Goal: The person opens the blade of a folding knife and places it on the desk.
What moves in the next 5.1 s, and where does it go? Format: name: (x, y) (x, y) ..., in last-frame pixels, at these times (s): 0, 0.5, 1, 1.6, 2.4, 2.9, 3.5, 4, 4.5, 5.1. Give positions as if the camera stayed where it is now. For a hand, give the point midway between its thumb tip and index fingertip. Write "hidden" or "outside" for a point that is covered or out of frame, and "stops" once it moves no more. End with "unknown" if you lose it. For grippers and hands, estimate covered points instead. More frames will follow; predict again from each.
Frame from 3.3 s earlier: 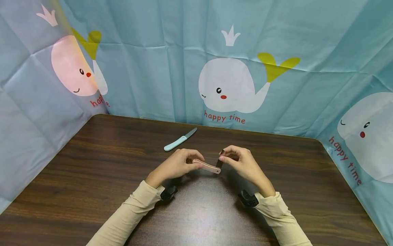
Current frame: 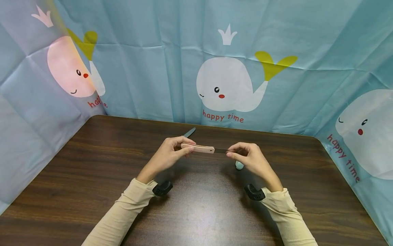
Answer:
pink folding knife: (206, 149) (206, 150) (207, 152) (208, 151) (207, 144) (204, 141) stops
left hand: (191, 148) (189, 151) (188, 155) (188, 157) (187, 154) (186, 152) (187, 152) (187, 152) (191, 151) (203, 155)
right hand: (224, 155) (226, 152) (227, 150) (228, 146) (225, 132) (216, 128) (213, 130) (210, 133) (213, 134) (229, 140)

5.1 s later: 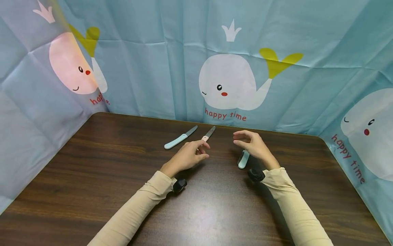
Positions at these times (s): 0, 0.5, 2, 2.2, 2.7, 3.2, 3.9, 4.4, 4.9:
mint green folding knife: (244, 159) (244, 159) (242, 155) (242, 155) (239, 151) (232, 149) (223, 150) (216, 152) (215, 152)
left hand: (205, 154) (217, 160) (234, 167) (235, 165) (232, 160) (224, 158) (213, 159) (206, 158) (206, 158)
right hand: (231, 138) (240, 144) (244, 151) (244, 151) (242, 149) (238, 147) (232, 149) (227, 157) (224, 161)

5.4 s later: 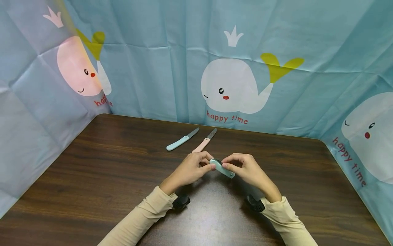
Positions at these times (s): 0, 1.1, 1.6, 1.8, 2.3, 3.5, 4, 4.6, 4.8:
right hand: (218, 166) (218, 165) (218, 167) (221, 163) (224, 158) (230, 156) (232, 156) (229, 158) (230, 159)

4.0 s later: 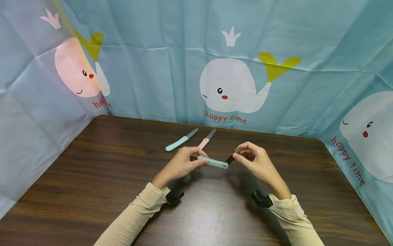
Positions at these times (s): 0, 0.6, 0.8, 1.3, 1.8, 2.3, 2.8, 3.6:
mint green folding knife: (218, 163) (217, 166) (217, 165) (217, 157) (217, 151) (217, 155) (221, 158) (223, 151)
left hand: (204, 162) (207, 167) (206, 166) (205, 157) (203, 150) (202, 154) (201, 162) (206, 161)
right hand: (231, 156) (228, 158) (229, 159) (235, 154) (237, 155) (234, 159) (238, 153) (237, 139)

